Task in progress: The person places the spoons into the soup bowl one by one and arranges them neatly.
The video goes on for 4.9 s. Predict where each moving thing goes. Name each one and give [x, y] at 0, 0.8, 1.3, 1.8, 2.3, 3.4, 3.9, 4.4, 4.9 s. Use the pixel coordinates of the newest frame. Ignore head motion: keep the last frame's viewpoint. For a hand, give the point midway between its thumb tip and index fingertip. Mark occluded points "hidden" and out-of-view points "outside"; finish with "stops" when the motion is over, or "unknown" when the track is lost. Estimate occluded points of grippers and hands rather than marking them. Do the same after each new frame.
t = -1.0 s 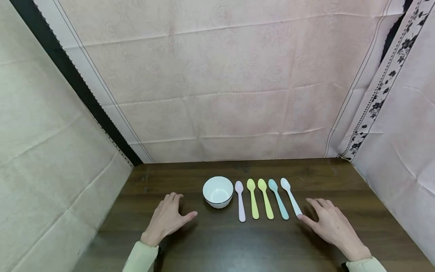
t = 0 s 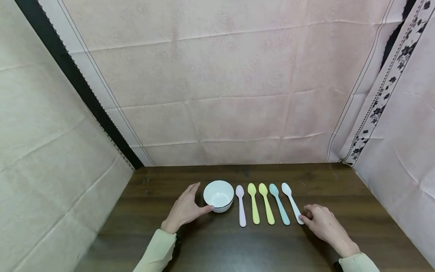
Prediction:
white plastic spoon: [292, 202] [292, 202] [290, 202] [289, 202] [290, 202] [281, 200] [270, 198] [258, 199] [250, 199]
left hand: [205, 194] [213, 196] stops
right hand: [299, 216] [296, 217] [295, 217] [293, 220] [296, 220] [286, 216] [275, 214] [264, 214] [255, 214]

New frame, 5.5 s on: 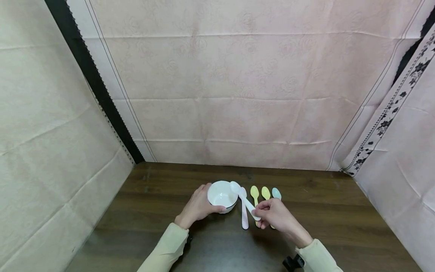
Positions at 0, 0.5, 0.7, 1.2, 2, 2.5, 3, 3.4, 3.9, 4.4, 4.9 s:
white plastic spoon: [245, 200] [240, 203] [236, 203] [233, 204] [226, 205] stops
right hand: [250, 214] [242, 212] [239, 211] [235, 211] [228, 208] [227, 208] [227, 210] [228, 210] [232, 209] [242, 207] [254, 208]

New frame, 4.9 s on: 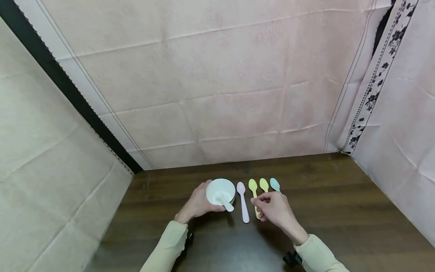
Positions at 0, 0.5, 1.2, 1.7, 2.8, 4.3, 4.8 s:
right hand: [250, 203] [256, 205] [268, 209] [278, 210] [285, 210] stops

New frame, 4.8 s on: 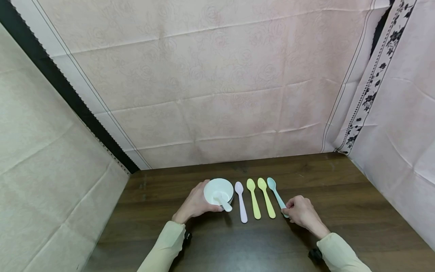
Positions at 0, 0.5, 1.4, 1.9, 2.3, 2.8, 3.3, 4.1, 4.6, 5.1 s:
light blue plastic spoon: [278, 196] [279, 197] [277, 196] [271, 195] [266, 196] [258, 194] [249, 194] [241, 194] [235, 196] [232, 197]
right hand: [282, 213] [283, 212] [282, 211] [276, 211] [271, 212] [263, 210] [254, 210] [246, 209] [240, 208] [236, 207]

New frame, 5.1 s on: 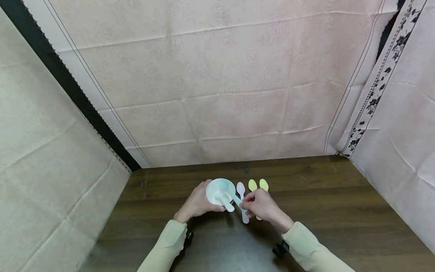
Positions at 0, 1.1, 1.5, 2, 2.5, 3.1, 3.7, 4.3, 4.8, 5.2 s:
light blue plastic spoon: [235, 197] [228, 199] stops
right hand: [239, 207] [231, 206] [229, 207] [229, 206] [229, 206] [234, 207] [241, 209] [252, 210] [259, 210] [265, 211]

